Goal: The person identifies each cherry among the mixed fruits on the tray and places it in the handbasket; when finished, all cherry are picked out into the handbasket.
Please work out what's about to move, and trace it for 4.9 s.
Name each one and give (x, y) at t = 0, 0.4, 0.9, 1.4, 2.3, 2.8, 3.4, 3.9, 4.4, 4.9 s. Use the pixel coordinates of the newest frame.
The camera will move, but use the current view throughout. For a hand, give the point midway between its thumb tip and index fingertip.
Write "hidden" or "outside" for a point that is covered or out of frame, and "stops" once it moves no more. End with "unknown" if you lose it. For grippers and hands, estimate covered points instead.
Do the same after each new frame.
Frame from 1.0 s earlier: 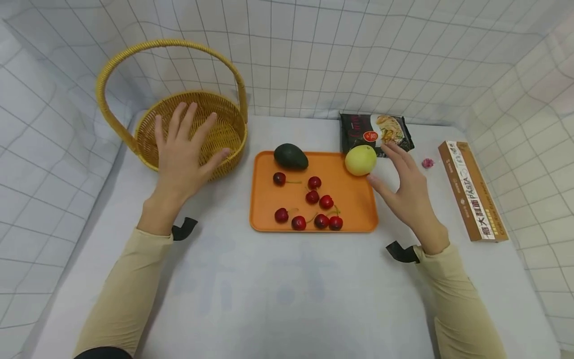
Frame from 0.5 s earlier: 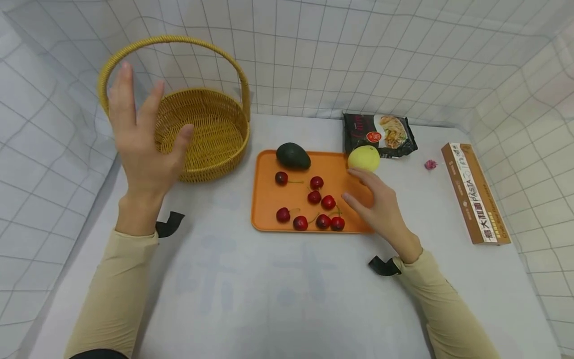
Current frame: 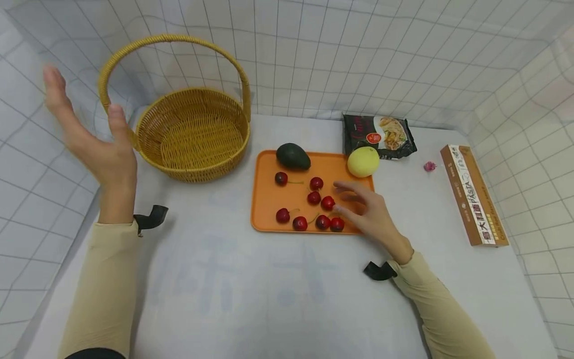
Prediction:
yellow wicker basket: (193, 133) (193, 133) (194, 133) (206, 137) stops
red cherry: (327, 203) (327, 203) (327, 203) (328, 203) (330, 200) (315, 183) (264, 150) (245, 152) (209, 120) (209, 120)
left hand: (77, 90) (121, 118) (137, 126) (152, 129) stops
right hand: (327, 198) (325, 200) (323, 202) (322, 204) (319, 201) (304, 185) (253, 152) (239, 153) (252, 149) (266, 162)

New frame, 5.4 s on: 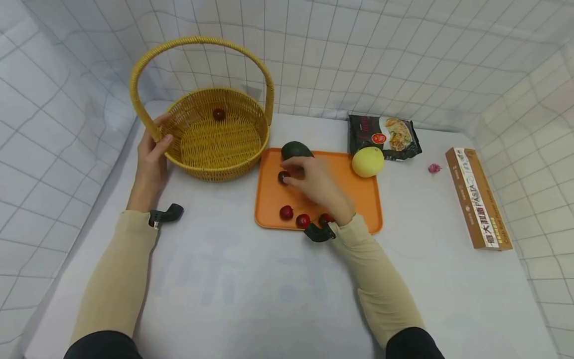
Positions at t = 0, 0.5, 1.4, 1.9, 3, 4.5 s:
dark red cherry: (283, 177) (277, 184) (273, 170) (254, 150) (219, 135) (219, 135)
right hand: (273, 173) (265, 184) (261, 171) (241, 152) (286, 167) (309, 178)

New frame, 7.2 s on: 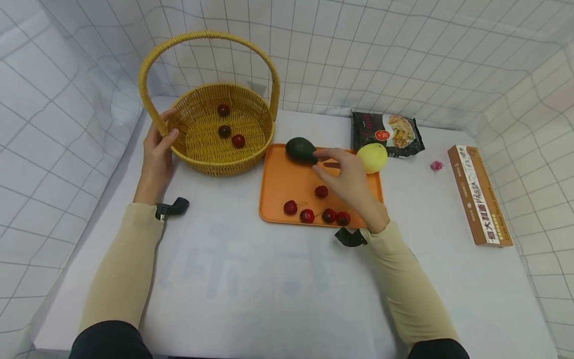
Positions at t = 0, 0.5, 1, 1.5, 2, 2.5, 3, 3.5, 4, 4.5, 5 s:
red cherry: (321, 191) (321, 191) (321, 191) (319, 193) (317, 192) (306, 183) (270, 155) (254, 145) (255, 148) (241, 115) (241, 115)
right hand: (305, 161) (314, 182) (312, 191) (308, 193) (306, 193) (294, 184) (258, 157) (243, 146) (252, 134) (275, 150) (295, 172)

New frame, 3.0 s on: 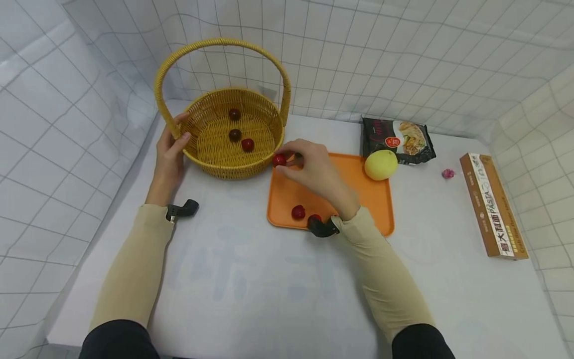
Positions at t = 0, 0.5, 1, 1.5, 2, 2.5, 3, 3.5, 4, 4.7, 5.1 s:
red cherry: (279, 160) (264, 149) (265, 152) (251, 120) stops
red cherry: (298, 212) (298, 212) (298, 212) (298, 212) (298, 212) (298, 212) (298, 210) (298, 204) (280, 174) (241, 155) (228, 154)
right hand: (268, 161) (253, 150) (262, 138) (285, 154) (303, 177) (293, 199) (285, 210) (285, 205) (268, 175) (228, 154) (212, 149)

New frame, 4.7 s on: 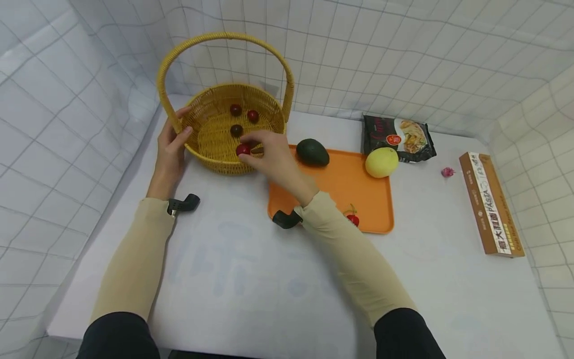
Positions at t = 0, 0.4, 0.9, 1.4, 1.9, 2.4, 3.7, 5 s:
red cherry: (243, 151) (230, 150) (214, 150) stops
red cherry: (316, 218) (316, 218) (316, 218) (316, 218) (316, 218) (316, 218) (291, 153) (253, 149)
right hand: (231, 150) (214, 145) (245, 149) (274, 172) (296, 193) (303, 211) (278, 157) (313, 170)

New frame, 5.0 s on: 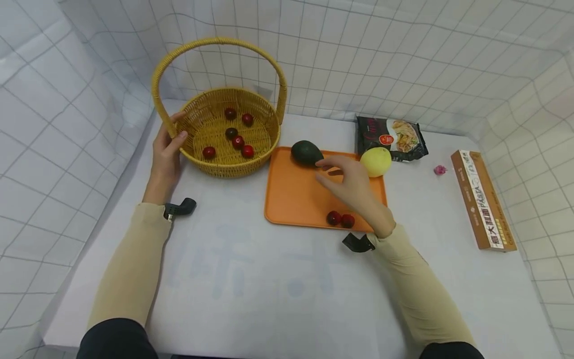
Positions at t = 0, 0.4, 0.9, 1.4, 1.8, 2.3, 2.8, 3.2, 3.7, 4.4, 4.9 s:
red cherry: (334, 217) (334, 217) (333, 218) (332, 211) (332, 206) (332, 200) (313, 184) (290, 151) (264, 147) stops
right hand: (307, 171) (320, 194) (321, 213) (320, 212) (320, 207) (320, 200) (301, 185) (277, 152) (262, 138) (315, 173) (327, 189)

